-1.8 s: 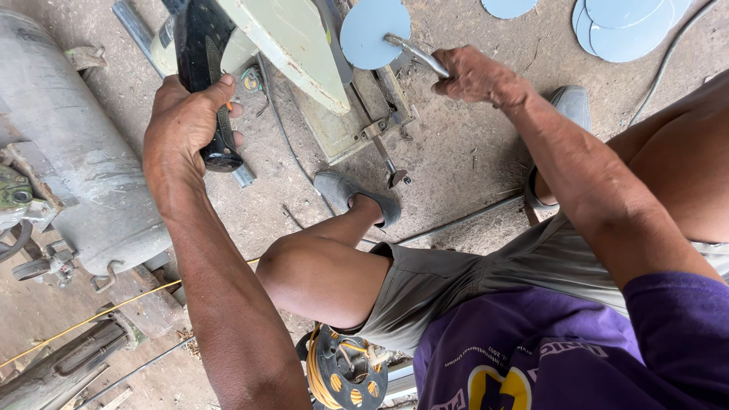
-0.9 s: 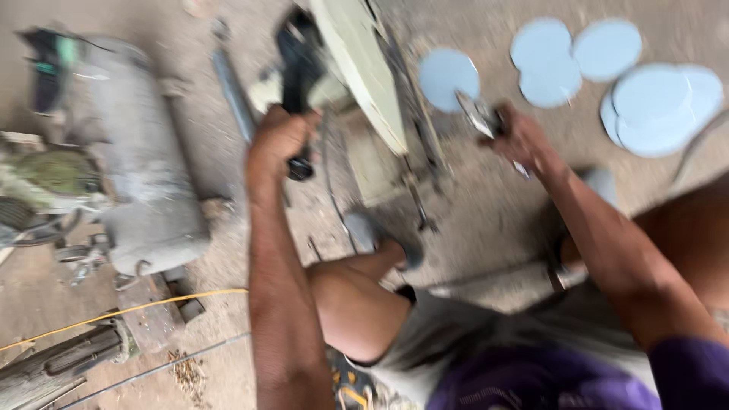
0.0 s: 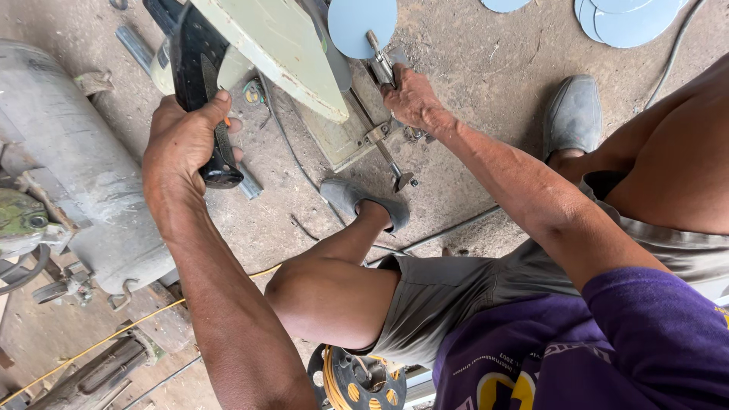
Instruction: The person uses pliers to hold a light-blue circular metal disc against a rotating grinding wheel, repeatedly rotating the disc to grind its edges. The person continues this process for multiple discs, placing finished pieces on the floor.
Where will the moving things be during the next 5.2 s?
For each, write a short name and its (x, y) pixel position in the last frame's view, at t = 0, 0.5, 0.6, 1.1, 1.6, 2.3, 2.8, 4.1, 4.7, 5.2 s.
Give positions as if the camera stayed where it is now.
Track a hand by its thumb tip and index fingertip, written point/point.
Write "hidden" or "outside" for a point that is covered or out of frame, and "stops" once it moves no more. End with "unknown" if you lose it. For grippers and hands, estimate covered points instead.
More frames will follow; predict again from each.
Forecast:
light-blue metal disc: (362, 23) (371, 27) (367, 25) (366, 27) (366, 29) (378, 47) (369, 37) (359, 24) (362, 33) (367, 41)
steel locking pliers: (386, 71) (392, 72) (385, 72) (386, 77) (410, 65) (437, 41) (424, 41) (423, 49) (421, 45) (426, 36)
right hand: (385, 93)/(389, 84) (389, 94)/(386, 83) (379, 91)/(376, 82) (380, 98)/(375, 86) (406, 88)/(404, 86) (443, 67)/(442, 44) (432, 66)/(429, 43) (414, 79)/(416, 55) (434, 60)/(427, 34) unknown

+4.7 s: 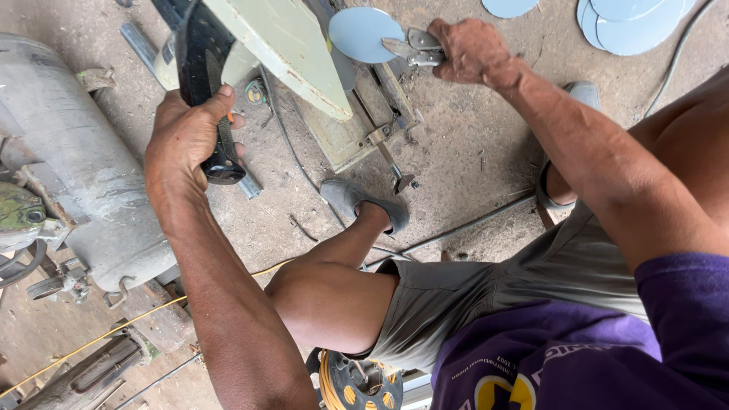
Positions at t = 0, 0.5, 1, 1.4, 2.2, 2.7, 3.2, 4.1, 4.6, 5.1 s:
light-blue metal disc: (366, 35) (370, 44) (374, 52) (375, 24) (366, 23) (379, 23) (360, 16) (385, 53) (363, 23) (346, 26)
steel locking pliers: (424, 49) (429, 39) (434, 30) (423, 60) (384, 75) (421, 58) (395, 46) (450, 49) (378, 81) (376, 83)

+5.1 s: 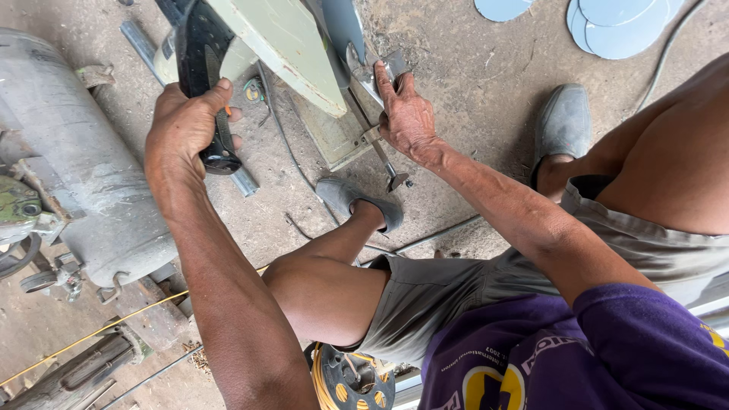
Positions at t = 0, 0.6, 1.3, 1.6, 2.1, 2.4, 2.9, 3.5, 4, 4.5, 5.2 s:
light-blue metal disc: (344, 27) (369, 57) (387, 31) (377, 53) (364, 45) (354, 43) (383, 59) (392, 10) (366, 8) (356, 27) (359, 36)
steel locking pliers: (372, 84) (418, 71) (422, 76) (408, 98) (409, 115) (397, 109) (421, 94) (423, 64) (386, 68) (380, 90) (381, 94)
pale green chop saw with black handle: (252, 48) (256, 45) (281, 58) (269, 51) (250, 51) (249, 48) (257, 44) (261, 31) (262, 50) (258, 52) (254, 53)
left hand: (228, 80)/(217, 83) (229, 66)/(228, 77) (246, 55)/(249, 63) (237, 66)/(235, 77) (223, 71)/(212, 80) (223, 72)/(214, 83) (227, 60)/(226, 76) (232, 43)/(226, 64) (235, 59)/(220, 73) (229, 61)/(218, 80) (220, 79)/(216, 87)
right hand: (391, 123)/(380, 62) (453, 95)/(413, 58) (423, 73)/(414, 75) (397, 119)/(401, 103) (404, 129)/(399, 128) (389, 122)/(390, 123) (413, 113)/(417, 108) (415, 89)/(416, 69) (396, 107)/(400, 49) (394, 137)/(398, 79) (382, 111)/(398, 91)

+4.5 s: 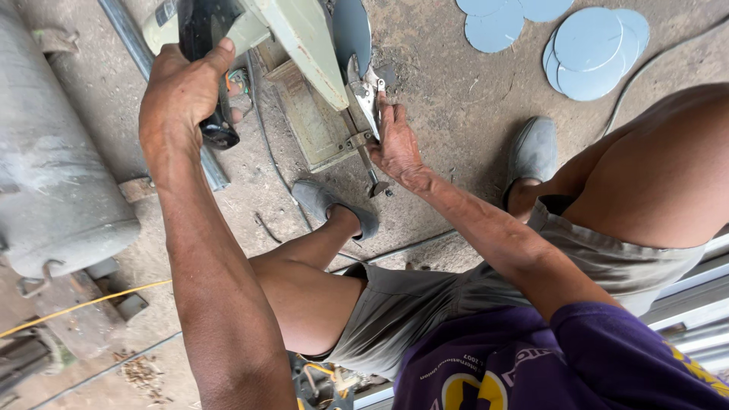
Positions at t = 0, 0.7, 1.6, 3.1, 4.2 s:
light-blue metal disc: (352, 36) (353, 46) (363, 46) (353, 69) outside
steel locking pliers: (368, 100) (368, 104) (418, 73) (395, 116) (600, 46)
pale green chop saw with black handle: (257, 39) (252, 40) (259, 34) (249, 34) outside
left hand: (227, 41)/(210, 59) (215, 57)/(206, 66) (222, 42)/(211, 56) (215, 43)/(206, 57) (231, 12)/(234, 40)
right hand: (376, 148)/(386, 92) (368, 121)/(383, 105) (439, 99)/(419, 64) (402, 139)/(387, 117) (617, 103)/(582, 68)

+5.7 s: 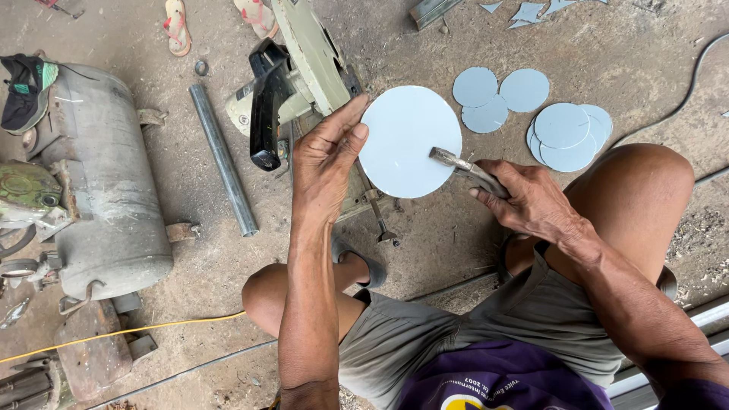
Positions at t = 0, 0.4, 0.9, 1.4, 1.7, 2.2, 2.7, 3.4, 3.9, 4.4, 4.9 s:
light-blue metal disc: (409, 141) (415, 155) (413, 102) (378, 124) (383, 135) (392, 115) (383, 127) (384, 121) (384, 117) (382, 125) (395, 118)
steel locking pliers: (481, 175) (481, 183) (447, 127) (403, 146) (421, 147) (429, 145) (428, 140) (425, 138) (422, 137) (422, 151) (411, 162)
pale green chop saw with black handle: (296, 85) (296, 85) (300, 101) (297, 105) (298, 110) stops
left hand: (368, 130)/(362, 99) (373, 136)/(374, 116) (267, 113)/(251, 122) (268, 139)/(257, 136) (272, 140)/(259, 138) (277, 138)/(260, 132) (281, 141)/(260, 131) stops
right hand: (475, 199)/(478, 171) (484, 197)/(479, 159) (454, 143)/(457, 141) (408, 164)/(412, 156) (426, 161)/(426, 153) (426, 155)/(423, 147) (423, 155)/(417, 139) unknown

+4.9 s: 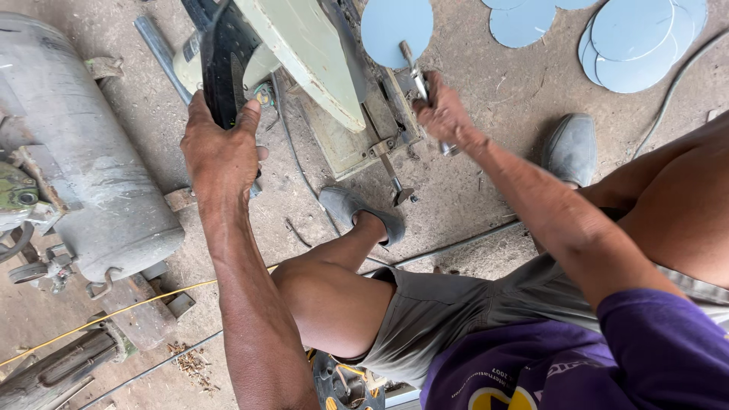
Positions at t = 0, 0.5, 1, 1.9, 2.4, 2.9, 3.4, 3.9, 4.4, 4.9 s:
light-blue metal disc: (396, 30) (384, 48) (379, 45) (381, 47) (397, 39) (381, 39) (376, 41) (373, 42) (374, 44) (388, 28)
steel locking pliers: (420, 87) (395, 102) (400, 98) (410, 96) (435, 90) (404, 94) (401, 92) (401, 93) (402, 92) (418, 93)
right hand: (416, 98)/(415, 83) (393, 126)/(398, 104) (399, 122)/(399, 94) (414, 117)/(411, 96) (435, 105)/(431, 84) (404, 114)/(405, 85) (404, 114)/(403, 94) (404, 114)/(404, 90) (407, 115)/(408, 92) (417, 115)/(413, 84)

